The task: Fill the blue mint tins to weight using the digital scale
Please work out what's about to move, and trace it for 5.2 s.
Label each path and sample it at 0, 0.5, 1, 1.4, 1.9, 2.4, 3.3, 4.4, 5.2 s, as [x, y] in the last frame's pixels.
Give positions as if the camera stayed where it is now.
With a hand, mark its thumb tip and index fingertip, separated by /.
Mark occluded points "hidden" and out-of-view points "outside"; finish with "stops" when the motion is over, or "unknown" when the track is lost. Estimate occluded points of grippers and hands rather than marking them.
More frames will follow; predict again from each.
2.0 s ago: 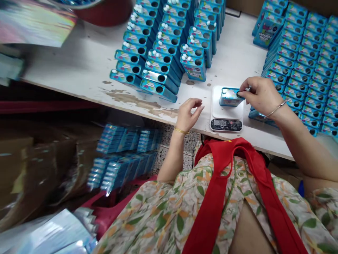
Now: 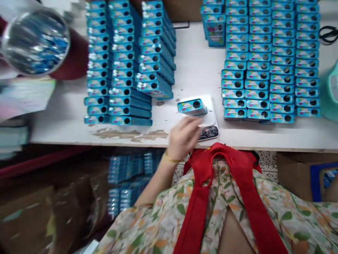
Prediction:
handful of white mints: hidden hidden [278, 72] [202, 92] [202, 96] [199, 86] [193, 89] [206, 88] hidden
left hand: [201, 127]/[206, 118] [212, 117]/[215, 115] [197, 103]/[198, 99] [175, 116]/[179, 112] [173, 119]/[176, 116] [169, 120]/[172, 118] [174, 121]/[177, 122] [173, 122]/[176, 124] [176, 116]/[179, 116]

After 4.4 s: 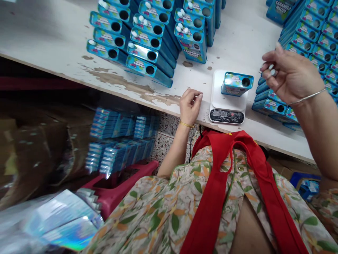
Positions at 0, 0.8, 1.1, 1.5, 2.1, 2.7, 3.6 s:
blue mint tin: [237, 84] [237, 84] [237, 84] [241, 74] [288, 10] [284, 12] [284, 12]
blue mint tin: [191, 44] [191, 44] [191, 44] [191, 44] [191, 44] [208, 44] [235, 86]
left hand: [202, 94]/[202, 97] [215, 89]/[214, 90] [224, 87]/[221, 81] [243, 78]/[246, 62] [280, 20]/outside [210, 52]/[209, 49] [200, 93]/[197, 89]
right hand: [267, 55]/[266, 59] [246, 72]/[251, 76] [243, 69]/[244, 70] [280, 62]/[272, 60] [325, 124]/[327, 119] [291, 114]/[285, 111] [254, 88]/[261, 97]

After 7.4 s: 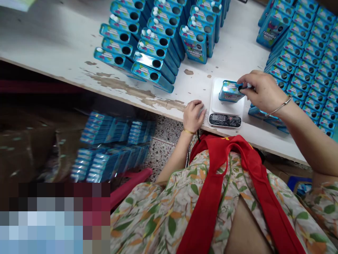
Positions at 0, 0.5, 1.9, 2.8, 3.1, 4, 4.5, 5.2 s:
blue mint tin: [231, 92] [231, 92] [231, 92] [233, 100] [237, 100] [266, 42] stops
blue mint tin: [194, 44] [194, 44] [194, 44] [194, 44] [194, 44] [194, 44] [200, 47] [232, 94]
handful of white mints: [248, 85] hidden [252, 114] [247, 116] [252, 116] [271, 117] [252, 125] [256, 135]
left hand: [205, 110]/[205, 106] [205, 109]/[204, 106] [215, 109]/[208, 93] [229, 105]/[228, 94] [234, 107]/[232, 96] [263, 49]/[266, 27] [204, 54]/[202, 54] [239, 100]/[242, 85]
right hand: [238, 91]/[235, 88] [235, 93]/[235, 87] [252, 114]/[250, 104] [248, 106]/[245, 107] [264, 97]/[250, 101] [275, 112]/[269, 108] [253, 119]/[245, 118] [252, 140]/[246, 132]

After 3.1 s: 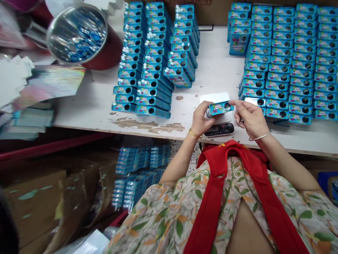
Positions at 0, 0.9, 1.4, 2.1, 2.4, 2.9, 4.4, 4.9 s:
blue mint tin: [220, 109] [237, 48] stops
blue mint tin: [177, 77] [177, 77] [181, 75] [215, 104] stops
handful of white mints: [237, 119] [254, 116] [236, 128] [246, 136] [244, 140] [230, 93] hidden hidden
left hand: [220, 115]/[215, 106] [236, 55]/[232, 37] [184, 80]/[183, 80] [221, 108]/[219, 94] [191, 106]/[188, 102] [192, 120]/[190, 116] unknown
right hand: [232, 101]/[228, 107] [255, 110]/[250, 108] [234, 123]/[231, 122] [240, 142]/[238, 135] [238, 141]/[237, 138] [220, 100]/[222, 99] outside outside

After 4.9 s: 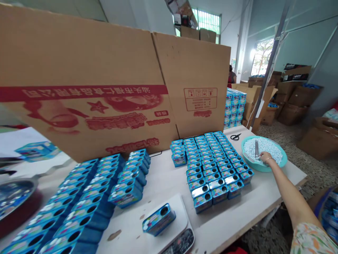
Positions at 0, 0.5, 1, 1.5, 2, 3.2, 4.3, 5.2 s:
blue mint tin: [159, 219] [159, 219] [159, 219] [159, 219] [159, 219] [159, 219] [154, 226] [160, 221]
handful of white mints: hidden hidden [176, 186] [168, 198] hidden hidden [174, 229] hidden
right hand: [257, 153]/[259, 154] [264, 144]/[264, 147] [174, 192]/[175, 188] [166, 206]/[162, 205] [162, 210]/[155, 215] [161, 209]/[166, 205] [173, 216]/[169, 225] [178, 212]/[174, 213]

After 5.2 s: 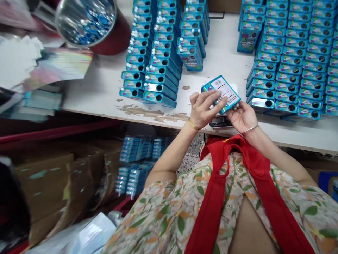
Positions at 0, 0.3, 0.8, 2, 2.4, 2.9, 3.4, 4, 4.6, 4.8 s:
blue mint tin: [222, 95] [219, 95] [224, 94] [223, 95] [223, 95] [222, 93] [249, 45] [251, 42] stops
blue mint tin: [191, 58] [191, 58] [191, 58] [191, 58] [191, 58] [191, 58] [191, 58] [188, 57] [228, 93] [225, 92]
handful of white mints: hidden hidden [241, 109] [244, 114] [239, 116] hidden hidden hidden [255, 126] [256, 125]
left hand: [220, 104]/[222, 98] [218, 106]/[220, 99] [223, 101]/[219, 88] [201, 107]/[200, 105] [216, 107]/[206, 85] [227, 104]/[221, 83] [244, 55]/[245, 41] [194, 62]/[196, 62] [231, 95]/[232, 87] [231, 98]/[232, 81]
right hand: [237, 99]/[235, 97] [235, 98]/[233, 96] [241, 102]/[239, 100] [241, 108]/[239, 107] [237, 106]/[235, 110] [223, 88]/[225, 81] [275, 96]/[267, 100] [249, 110]/[241, 115] [250, 125]/[246, 124] [249, 126]/[247, 126]

